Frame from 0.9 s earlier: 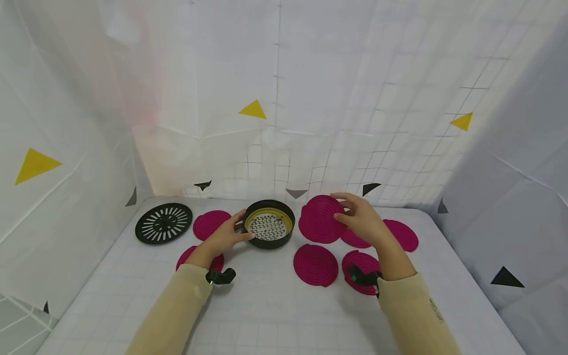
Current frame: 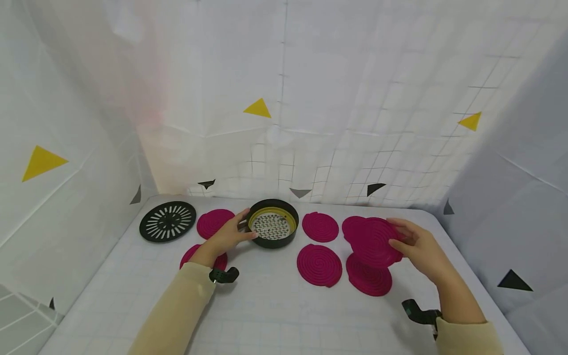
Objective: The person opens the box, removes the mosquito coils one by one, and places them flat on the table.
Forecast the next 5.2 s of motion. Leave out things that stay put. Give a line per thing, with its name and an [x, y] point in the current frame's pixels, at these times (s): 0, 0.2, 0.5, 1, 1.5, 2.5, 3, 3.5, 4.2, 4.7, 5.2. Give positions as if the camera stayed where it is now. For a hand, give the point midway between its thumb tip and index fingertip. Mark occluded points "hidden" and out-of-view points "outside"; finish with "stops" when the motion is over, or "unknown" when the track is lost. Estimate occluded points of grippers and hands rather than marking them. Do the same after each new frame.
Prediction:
magenta mosquito coil: [376, 243] [386, 248] [401, 256] [414, 265] [418, 272] [420, 278] stops
right hand: [394, 230] [404, 236] [419, 243] [432, 254] [437, 261] [441, 270] [439, 270] [442, 269] [444, 272] stops

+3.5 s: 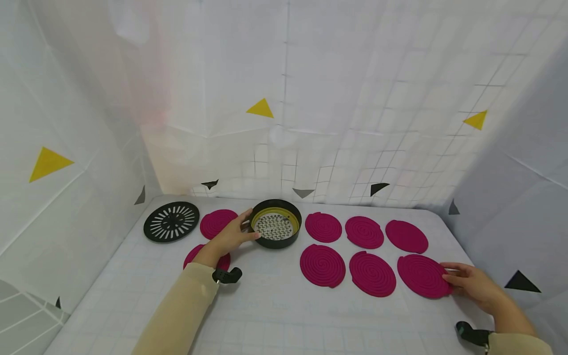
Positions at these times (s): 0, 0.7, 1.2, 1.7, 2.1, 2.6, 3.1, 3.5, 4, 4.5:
right hand: [447, 270] [449, 273] [449, 274] [448, 276] [449, 277] [456, 268] [456, 260] [456, 254] [457, 244] [461, 236]

